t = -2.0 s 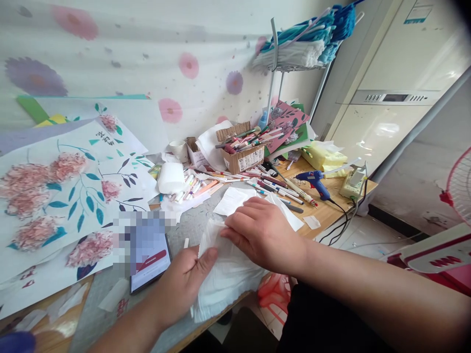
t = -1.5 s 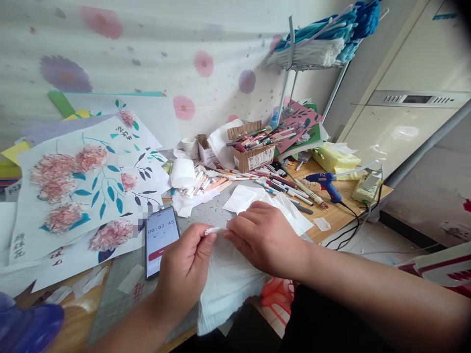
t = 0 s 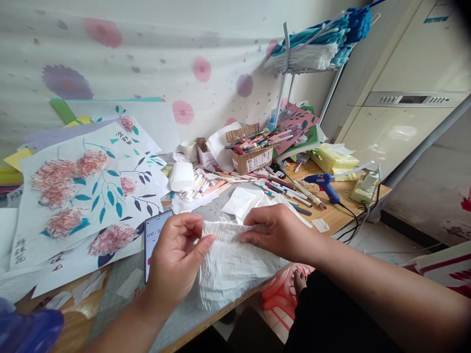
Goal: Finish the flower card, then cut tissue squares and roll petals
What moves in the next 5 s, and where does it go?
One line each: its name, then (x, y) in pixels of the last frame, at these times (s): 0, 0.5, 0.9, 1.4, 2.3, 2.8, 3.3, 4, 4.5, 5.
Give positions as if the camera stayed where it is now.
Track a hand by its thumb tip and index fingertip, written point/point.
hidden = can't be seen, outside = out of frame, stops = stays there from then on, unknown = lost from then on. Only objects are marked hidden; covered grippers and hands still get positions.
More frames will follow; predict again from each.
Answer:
crinkled white tissue stack: (232, 265) (235, 266) (232, 269) (234, 276) (238, 280) (233, 281) (227, 267) (240, 261) (224, 238) (233, 225)
left hand: (210, 234)/(201, 224) (215, 237)/(215, 232) (211, 241)/(210, 247) (212, 249)/(224, 246) (226, 262)/(236, 254) (223, 251)/(217, 259) (211, 241)/(209, 242) (225, 236)/(226, 224) (216, 225)/(210, 211) (214, 224)/(209, 228)
right hand: (239, 240)/(246, 236) (240, 243)/(243, 234) (246, 260)/(225, 235) (249, 260)/(226, 237) (247, 260)/(250, 258) (249, 270)/(257, 257) (246, 238)/(266, 236) (242, 226)/(260, 217) (248, 215)/(242, 220) (251, 200)/(255, 209)

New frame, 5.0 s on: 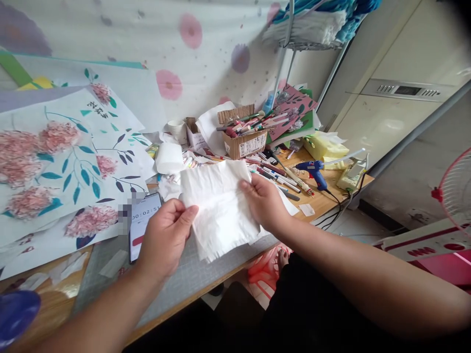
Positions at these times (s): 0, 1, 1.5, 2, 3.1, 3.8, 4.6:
crinkled white tissue stack: (221, 208) (228, 199) (213, 196) (218, 219) (235, 277) (246, 254) (237, 252)
left hand: (200, 207)/(195, 211) (215, 226)/(215, 205) (204, 206)/(197, 185) (205, 209)/(205, 192) (223, 237)/(220, 255) (228, 235)/(224, 249) (217, 216)/(218, 216)
right hand: (240, 183)/(243, 193) (244, 183)/(243, 181) (250, 174)/(227, 182) (230, 202)/(232, 202) (231, 232)/(234, 241) (241, 195)/(246, 202) (239, 203)/(250, 208)

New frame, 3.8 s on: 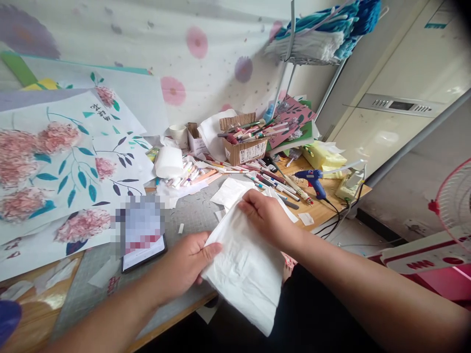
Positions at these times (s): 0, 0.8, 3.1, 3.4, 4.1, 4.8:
crinkled white tissue stack: (245, 265) (236, 262) (212, 243) (210, 246) (195, 222) (226, 244)
left hand: (227, 243)/(223, 258) (217, 223)/(218, 224) (205, 218)/(206, 208) unknown
right hand: (241, 202)/(247, 209) (240, 211)/(250, 215) (219, 213)/(221, 191) (225, 211)/(225, 200) (234, 182)/(228, 180) (235, 222)/(238, 222)

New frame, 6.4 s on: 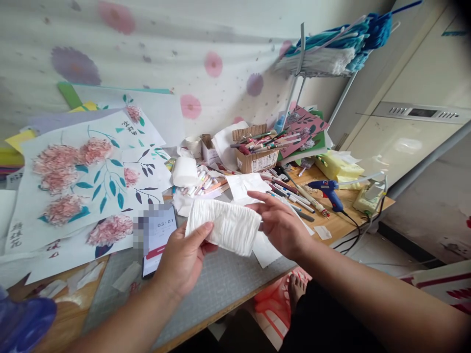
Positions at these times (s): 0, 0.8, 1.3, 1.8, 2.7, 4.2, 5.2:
crinkled white tissue stack: (223, 226) (237, 236) (241, 242) (241, 246) (235, 237) (228, 247) (221, 249)
left hand: (215, 220)/(209, 211) (227, 238)/(228, 222) (225, 247)/(224, 246) (224, 249)/(216, 260) (224, 225)/(228, 215) (206, 217)/(217, 215) (207, 219)/(215, 221)
right hand: (259, 217)/(246, 202) (256, 238)/(256, 246) (268, 237)/(268, 242) (273, 239)/(281, 252) (259, 235)/(249, 236) (261, 240)/(249, 223) (274, 235)/(278, 237)

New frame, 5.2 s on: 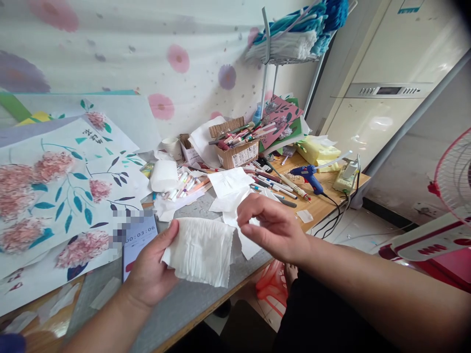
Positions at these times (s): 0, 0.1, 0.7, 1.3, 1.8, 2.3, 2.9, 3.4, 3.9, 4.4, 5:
crinkled white tissue stack: (200, 251) (202, 249) (204, 245) (202, 237) (206, 247) (211, 244) (185, 231) (193, 222) (194, 236) (184, 235) (218, 243)
left hand: (184, 223)/(192, 223) (184, 224)/(194, 220) (190, 224)/(201, 219) (178, 222)/(189, 209) (191, 223)/(202, 214) (194, 223)/(199, 218) (178, 219)/(190, 212) (188, 221)/(201, 221) (186, 226)/(193, 210) (172, 237)/(181, 207) (202, 243)/(204, 230)
right hand: (241, 230)/(244, 231) (239, 225)/(240, 223) (233, 224)/(226, 225) (256, 215)/(247, 222) (236, 231)/(212, 215) (245, 225)/(235, 244) (214, 249)/(185, 241) (222, 229)/(194, 219) (221, 226)/(204, 218) (223, 267)/(207, 212) (228, 227)/(233, 220)

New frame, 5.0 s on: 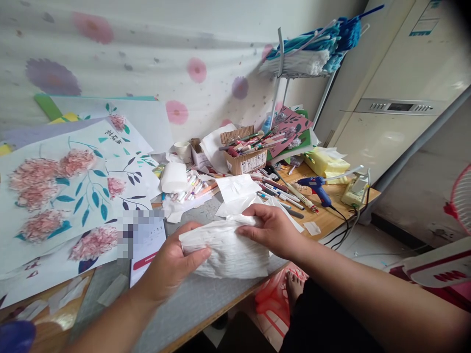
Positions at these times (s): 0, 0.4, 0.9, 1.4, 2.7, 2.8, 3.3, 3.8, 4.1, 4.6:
crinkled white tissue stack: (227, 248) (235, 254) (225, 244) (222, 242) (233, 252) (236, 259) (224, 237) (216, 233) stops
left hand: (212, 246)/(213, 234) (216, 246)/(219, 225) unknown
right hand: (237, 232)/(243, 226) (233, 235)/(236, 227) (245, 229)/(240, 200) (240, 231)/(250, 220) (243, 242)/(234, 235) (245, 248)/(237, 245) (245, 221)/(244, 221) (250, 219)/(252, 201) (247, 216)/(256, 215) (253, 229)/(250, 206)

